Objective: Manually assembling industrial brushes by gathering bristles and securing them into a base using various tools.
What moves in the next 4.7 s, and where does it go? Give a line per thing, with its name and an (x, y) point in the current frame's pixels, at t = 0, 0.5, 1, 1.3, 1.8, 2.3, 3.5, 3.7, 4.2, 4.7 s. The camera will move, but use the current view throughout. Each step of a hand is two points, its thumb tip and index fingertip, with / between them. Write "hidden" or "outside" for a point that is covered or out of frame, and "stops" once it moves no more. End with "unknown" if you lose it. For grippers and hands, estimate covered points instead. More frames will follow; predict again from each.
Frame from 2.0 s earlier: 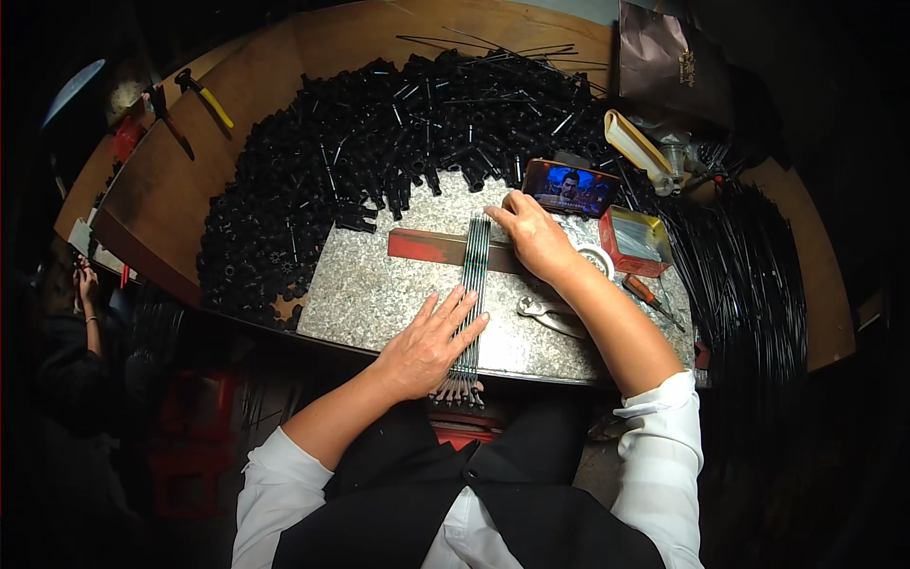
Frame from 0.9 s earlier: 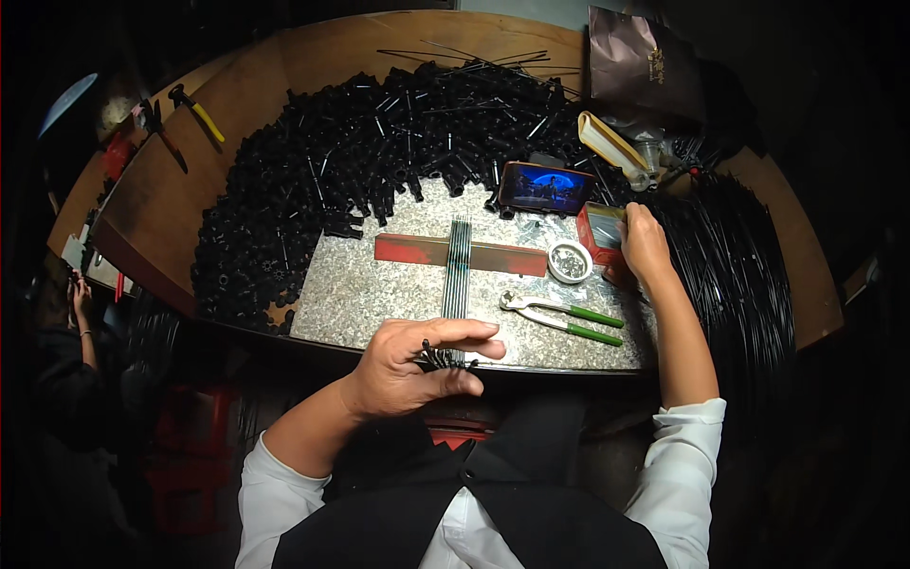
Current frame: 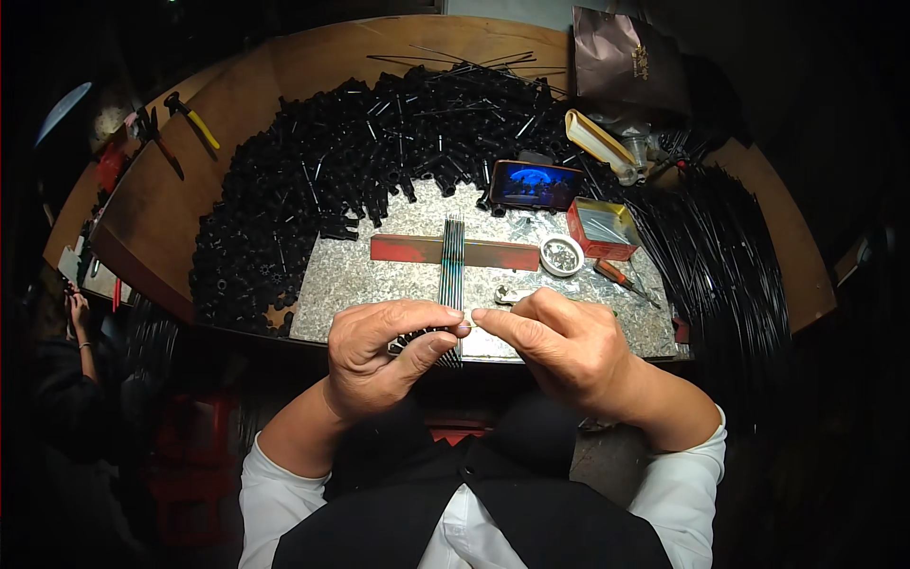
bundle of thin black metal ribs: (449, 302) (455, 299) (456, 298) (452, 299) (444, 323) (443, 324) (447, 328) (450, 330) (448, 327) (491, 248)
thin silver binding wire: (468, 319) (474, 318) (494, 323) (486, 319) (489, 310) (491, 310) (484, 310) (454, 322) (395, 346) hidden
left hand: (450, 338)/(454, 318) (459, 330)/(465, 314) (468, 339)/(470, 323) (473, 350)/(474, 322) (478, 343)/(480, 316) (473, 353)/(473, 310) (454, 329)/(456, 308) (456, 334)/(460, 313) (455, 389)/(459, 339) (476, 350)/(484, 299)
right hand: (519, 333)/(485, 309) (520, 333)/(491, 307) (522, 338)/(502, 308) (541, 330)/(511, 305) (536, 312)/(512, 295) (544, 310)/(513, 290) (536, 322)/(503, 296) (519, 328)/(488, 292) (458, 355)/(445, 333) (569, 91)/(562, 57)

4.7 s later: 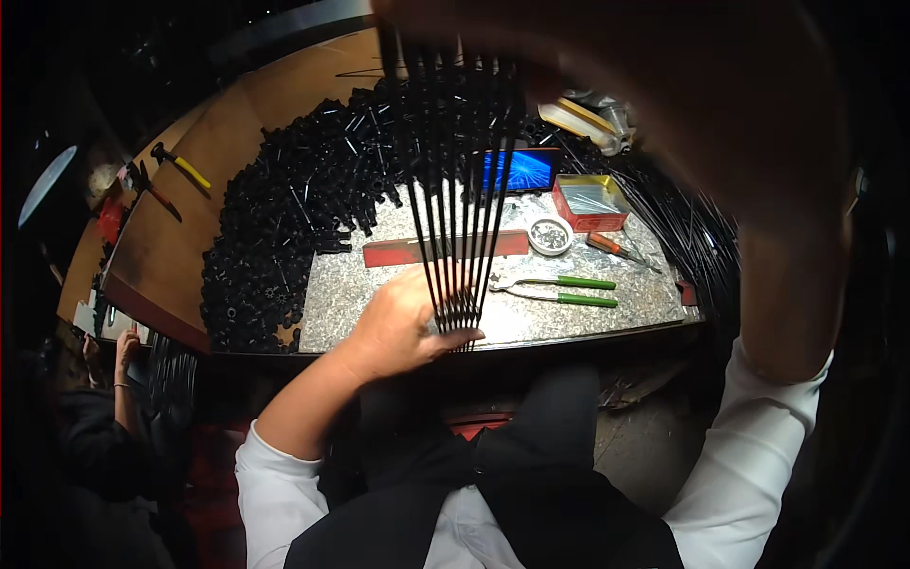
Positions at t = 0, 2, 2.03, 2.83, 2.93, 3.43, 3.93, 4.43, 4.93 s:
bundle of thin black metal ribs: (455, 235) (462, 314) (461, 313) (476, 364) (476, 364) (468, 370) (475, 373) (469, 367) (472, 364)
left hand: (474, 339)/(475, 287) (435, 305)/(412, 253) (436, 294)/(405, 234) (407, 328)/(377, 253) (399, 309)/(373, 266) (449, 308)/(452, 299) (315, 254)/(311, 248) (298, 243)/(308, 233) (304, 235)/(302, 225)
right hand: (448, 69)/(447, 40) (453, 373)/(469, 364) (452, 374)/(469, 364) (457, 332)/(457, 337) stops

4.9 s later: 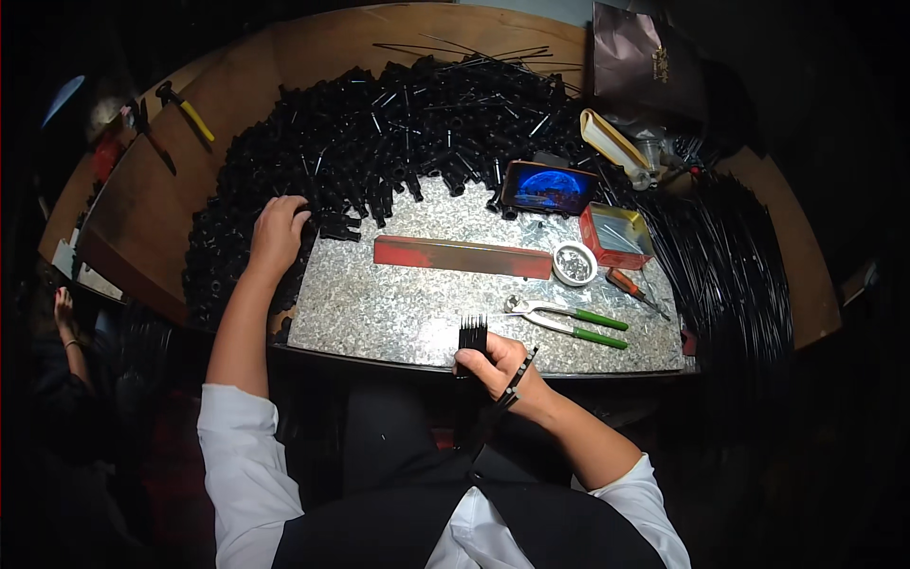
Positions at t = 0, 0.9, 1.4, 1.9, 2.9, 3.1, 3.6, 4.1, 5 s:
thin silver binding wire: hidden (467, 318) (456, 321) (451, 320) (439, 327) (441, 328) (448, 336) (455, 334) (467, 330)
small black plastic notched hub: hidden (428, 303) (440, 306) (446, 307) (445, 311) (446, 314) (455, 323) (454, 319) (445, 316)
left hand: (304, 214)/(303, 204) (419, 301)/(428, 277) (432, 302)/(443, 279) (436, 302)/(449, 281) (448, 332)/(449, 314) (446, 333)/(451, 315) (452, 343)/(460, 322) (444, 333)/(468, 328) (438, 331)/(459, 319)
right hand: (461, 354)/(463, 362) (463, 348)/(461, 362) (458, 348)/(457, 361) (456, 349)/(454, 361) (453, 356)/(448, 348) (455, 359)/(453, 351) (460, 365)/(468, 372) (456, 367)/(466, 370) (459, 356)/(459, 357)

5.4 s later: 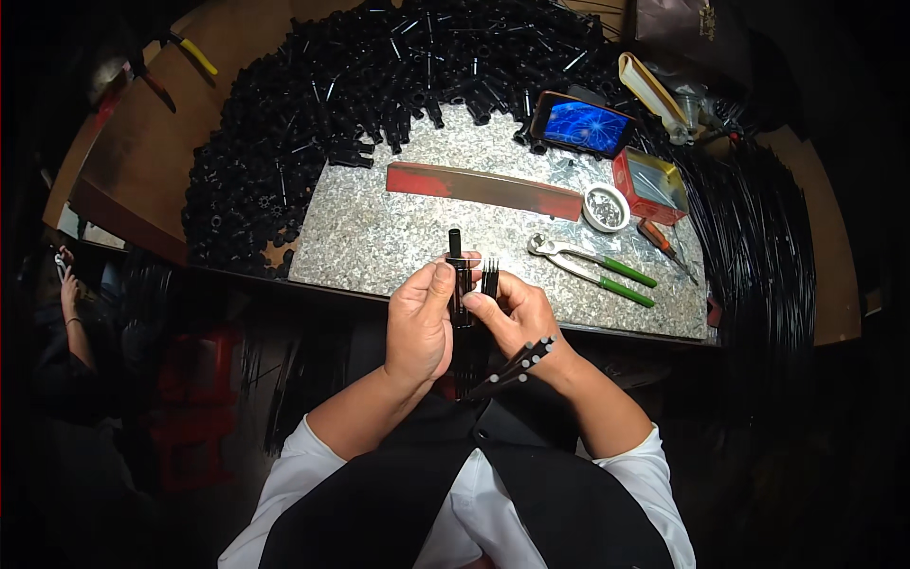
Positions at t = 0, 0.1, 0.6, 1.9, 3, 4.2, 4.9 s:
thin silver binding wire: (475, 270) (480, 268) (508, 258) hidden hidden hidden hidden
small black plastic notched hub: (455, 250) (460, 252) (460, 261) (451, 255) (453, 259) (475, 260) (477, 264)
left hand: (443, 265)/(471, 258) (443, 265)/(475, 262) (441, 272)/(479, 266) (434, 264)/(469, 259) (439, 264)/(477, 251) (458, 268)/(501, 283) (463, 275)/(504, 278)
right hand: (470, 296)/(478, 302) (470, 296)/(475, 302) (469, 302)/(474, 314) (467, 293)/(466, 293) (477, 123)/(477, 116) (460, 231)/(460, 184) (469, 232)/(468, 186)

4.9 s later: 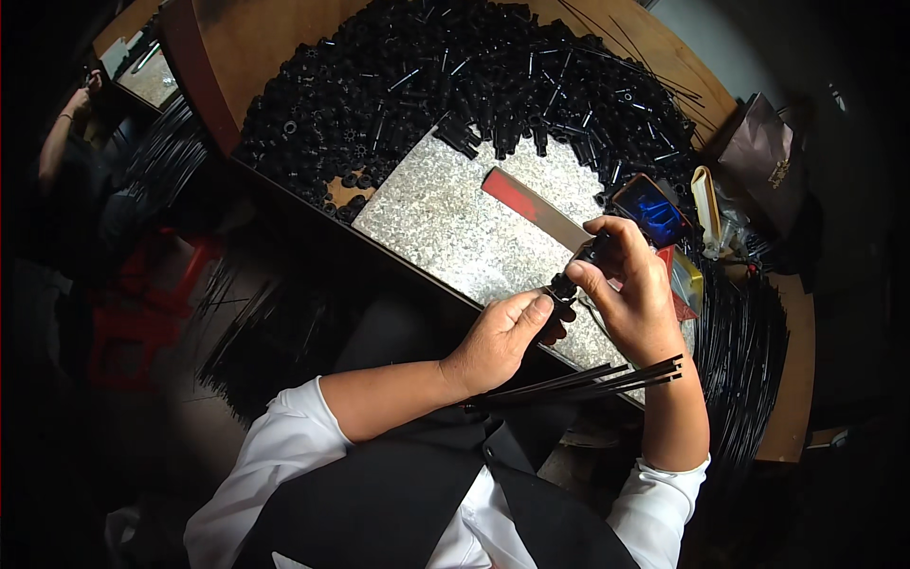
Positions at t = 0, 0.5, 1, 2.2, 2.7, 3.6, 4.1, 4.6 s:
bundle of thin black metal ribs: (523, 367) (525, 364) (519, 358) (493, 321) (485, 329) (494, 317) (452, 261) (432, 238)
thin silver binding wire: hidden hidden hidden (530, 278) hidden hidden hidden (473, 255)
small black plastic notched hub: (559, 294) (557, 293) (547, 291) (506, 267) (501, 269) (505, 269) (479, 243) (461, 234)
black plastic tubular runner: (583, 259) (583, 256) (568, 259) (522, 231) (513, 231) (514, 229) (487, 200) (464, 194)
left hand: (549, 299)/(571, 315) (548, 299)/(571, 311) (534, 287)/(562, 296) (499, 266)/(528, 266) (490, 264)/(521, 264) (499, 268)/(527, 258) (474, 261)/(474, 233) (472, 246)/(461, 233)
right hand: (576, 268)/(590, 230) (566, 273)/(578, 245) (540, 314)/(552, 283) (510, 291)/(503, 313) (505, 292)/(496, 315) (503, 294)/(501, 307) (476, 272)/(489, 288) (456, 272)/(473, 290)

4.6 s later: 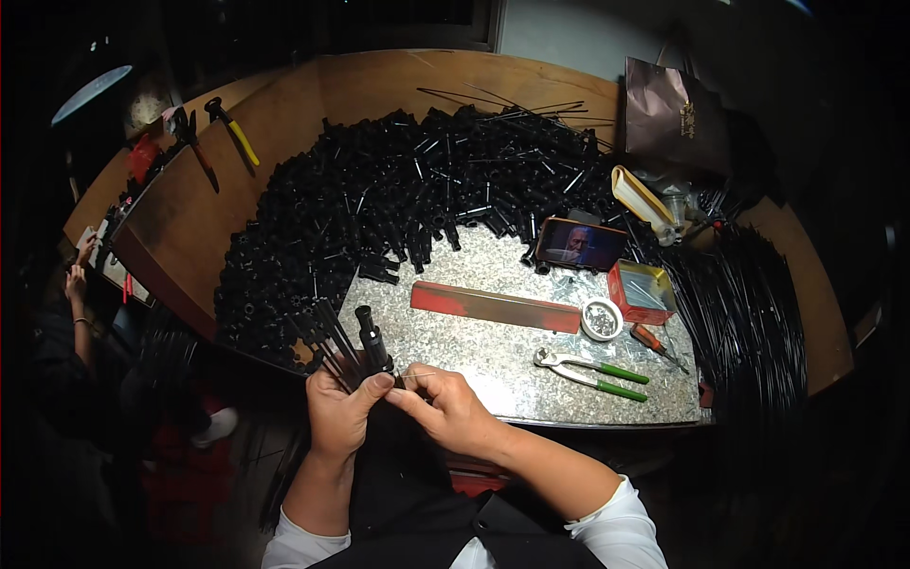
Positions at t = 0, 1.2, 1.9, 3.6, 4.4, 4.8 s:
bundle of thin black metal ribs: (358, 377) (362, 392) (349, 391) (385, 389) (390, 397) (395, 406)
thin silver binding wire: (400, 377) hidden (374, 382) (427, 400) (424, 400) (432, 423)
small black plastic notched hub: (380, 366) (362, 379) (359, 390) (405, 407) (410, 409) (419, 423)
black plastic tubular runner: (370, 334) (347, 351) (339, 363) (388, 380) (395, 381) (406, 403)
green-handled pincers: (587, 373) (587, 373) (587, 373) (520, 399) (507, 399) (494, 438)
left hand: (391, 372)/(380, 365) (375, 374)/(358, 354) (380, 386)/(368, 374) (447, 410)/(423, 399) (458, 429)/(421, 381) (443, 468)/(439, 401)
right hand: (394, 394)/(417, 401) (377, 393)/(392, 396) (380, 399)/(394, 394) (545, 427)/(571, 421) (537, 407)/(553, 388) (533, 454)/(549, 441)

